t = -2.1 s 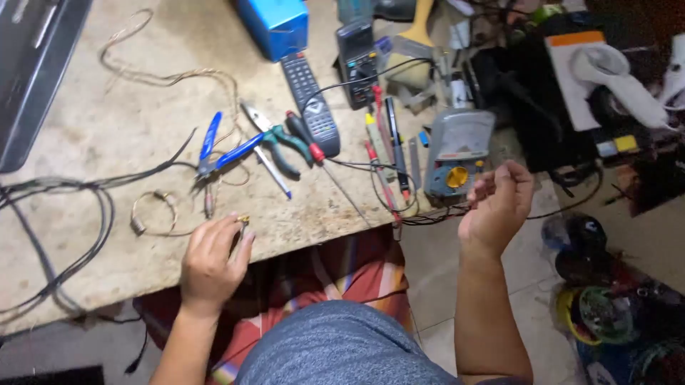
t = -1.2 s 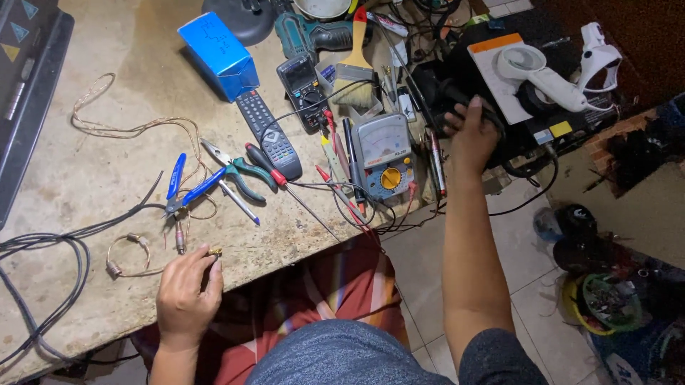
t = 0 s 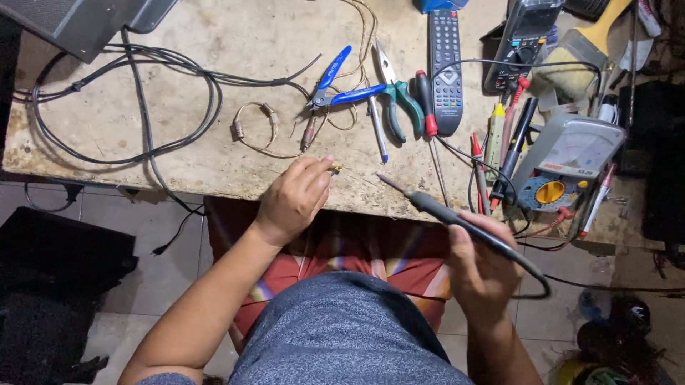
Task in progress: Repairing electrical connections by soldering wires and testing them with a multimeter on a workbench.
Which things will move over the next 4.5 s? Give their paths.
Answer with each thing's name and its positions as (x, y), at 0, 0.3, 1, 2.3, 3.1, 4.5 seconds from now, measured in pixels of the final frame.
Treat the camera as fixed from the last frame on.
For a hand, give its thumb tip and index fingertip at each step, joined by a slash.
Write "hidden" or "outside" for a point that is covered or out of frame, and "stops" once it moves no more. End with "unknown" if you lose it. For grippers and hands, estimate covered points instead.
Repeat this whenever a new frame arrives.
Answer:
black soldering iron: (444, 213) (413, 200) (406, 194) (404, 195) (407, 191) (404, 199)
right hand: (457, 232)/(464, 215) (422, 207)/(429, 198) (416, 201)/(421, 189) (411, 202)/(415, 195) (415, 195)/(420, 188) (412, 204)/(417, 197)

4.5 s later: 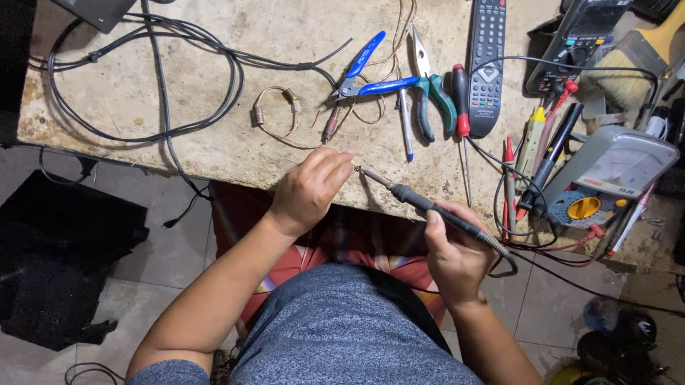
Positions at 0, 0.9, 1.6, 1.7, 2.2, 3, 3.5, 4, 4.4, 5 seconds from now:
black soldering iron: (425, 205) (426, 202) (425, 204) (425, 204) (423, 207) (423, 213) (422, 212) (424, 212) (425, 212) (437, 221)
left hand: (346, 170)/(350, 165) (352, 173)/(345, 171) (350, 170)/(344, 171) (348, 170)/(343, 171) (345, 169)/(341, 170) (344, 170)/(339, 169) (341, 171)/(348, 149) (340, 174)/(346, 155) (341, 171)/(339, 169) (332, 170)/(347, 156)
right hand: (433, 211)/(440, 204) (430, 207)/(440, 200) (427, 211)/(436, 202) (428, 209)/(436, 201) (429, 213)/(439, 206) (423, 225)/(432, 210) (421, 224)/(429, 211) (423, 222)/(434, 209) (425, 215)/(434, 205) (438, 232)/(448, 219)

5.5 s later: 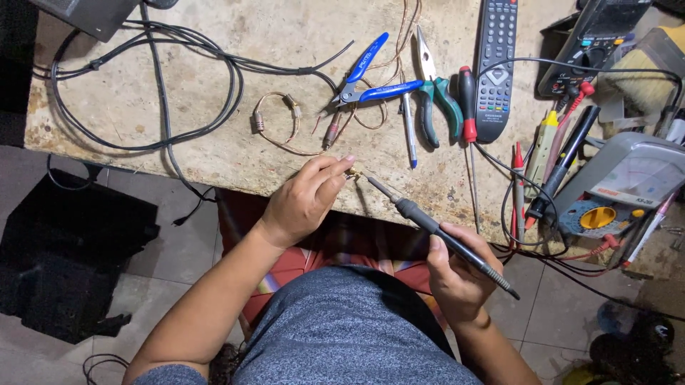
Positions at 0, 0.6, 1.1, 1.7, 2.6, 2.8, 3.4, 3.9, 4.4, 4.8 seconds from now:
black soldering iron: (433, 228) (455, 226) (476, 237) (490, 251) (481, 220) (486, 222) (485, 251) (483, 239) (457, 201) (454, 200)
small gold connector piece: hidden (339, 176) (306, 164) (254, 61) stops
thin silver solder wire: hidden hidden hidden hidden hidden hidden hidden (277, 238) (216, 257) (203, 303)
left hand: (338, 180)/(348, 166) (338, 179)/(342, 157) (299, 178)/(298, 170) (313, 158)/(320, 147) (345, 155)/(357, 155) (357, 184)/(348, 174) (344, 205)/(338, 189) (259, 247)/(259, 245) (34, 317)/outside (198, 233)/(226, 203)
right hand: (435, 239)/(444, 226) (459, 240)/(470, 229) (480, 252)/(491, 241) (499, 268)/(508, 259) (488, 236)/(496, 227) (493, 238)/(502, 229) (493, 272)/(505, 264) (493, 255)/(494, 242) (469, 215)/(470, 200) (457, 208)/(465, 194)

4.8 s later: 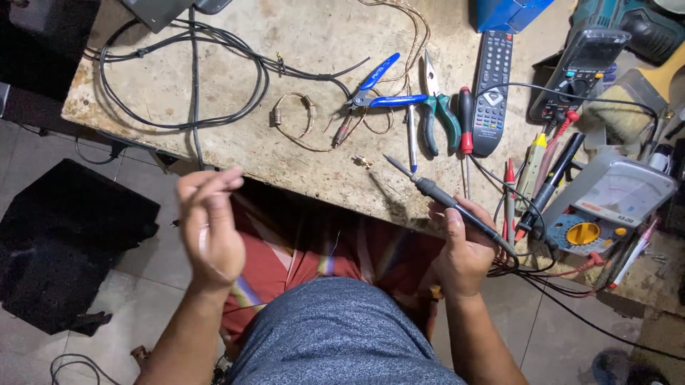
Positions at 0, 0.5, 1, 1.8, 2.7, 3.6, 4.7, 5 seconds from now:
black soldering iron: (449, 203) (462, 204) (425, 206) (479, 195) (437, 197) (432, 202) stops
thin silver solder wire: (207, 260) (323, 244) (345, 223) (311, 216) (330, 225) (336, 225) stops
left hand: (213, 193)/(241, 173) (352, 213)/(361, 203) (376, 222)/(380, 212) (344, 178)/(342, 180) (354, 177)/(351, 180) (355, 172)/(356, 173) stops
right hand: (451, 211)/(460, 199) (445, 214)/(449, 205) (385, 224)/(398, 230) (467, 225)/(482, 192) (443, 198)/(435, 187) (436, 204)/(437, 192) stops

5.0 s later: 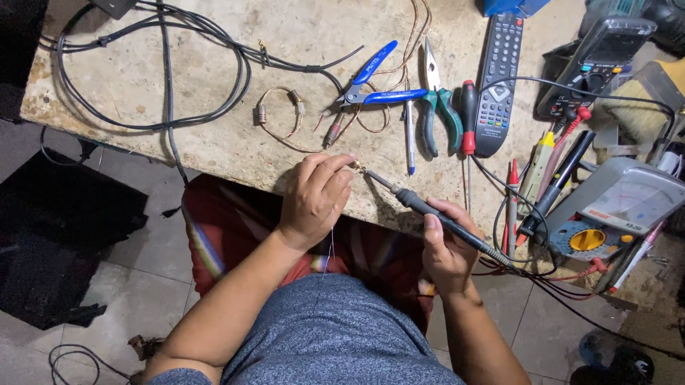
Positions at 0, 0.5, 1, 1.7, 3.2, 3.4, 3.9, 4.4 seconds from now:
black soldering iron: (429, 212) (429, 211) (429, 211) (449, 211) (453, 209) (453, 208) (456, 207) (384, 208)
thin tan cable with metal sleeves: (280, 113) (280, 113) (280, 113) (280, 113) (285, 193) (300, 208) (282, 211) (298, 210)
thin silver solder wire: (333, 235) (334, 233) (323, 233) (289, 250) hidden hidden hidden (142, 295)
left hand: (350, 176)/(350, 176) (351, 174)/(351, 174) (347, 175)/(349, 173) (315, 191)/(321, 186) (281, 146)/(278, 140) (291, 174)/(289, 165) (290, 211)/(284, 210) (327, 235)/(326, 238)
right hand: (431, 213)/(434, 199) (430, 214)/(431, 201) (430, 214)/(433, 201) (459, 220)/(458, 205) (462, 222)/(462, 202) (462, 221)/(462, 202) (466, 223)/(467, 203) (346, 230)/(372, 228)

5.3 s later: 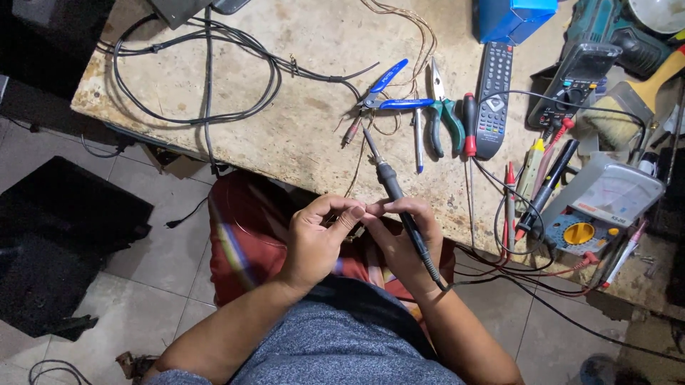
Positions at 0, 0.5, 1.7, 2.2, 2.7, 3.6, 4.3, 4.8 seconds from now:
black soldering iron: (396, 196) (398, 195) (382, 191) (384, 188) (382, 196) (439, 175) stops
thin tan cable with metal sleeves: (352, 203) (355, 202) (313, 185) (314, 184) (318, 183) (341, 161) (308, 157) (312, 136)
left hand: (365, 206)/(363, 207) (362, 204)/(367, 206) (353, 209)/(349, 209) (350, 205)/(351, 211) (348, 206)/(347, 209) (341, 173)/(341, 169) (333, 182)/(331, 176) (331, 227)/(320, 234)
right hand: (362, 214)/(387, 206) (373, 209)/(392, 206) (361, 207)/(375, 204) (367, 200)/(367, 207) (364, 211)/(370, 218) (414, 183)/(420, 186) (417, 183)/(422, 187) (421, 182)/(427, 186)

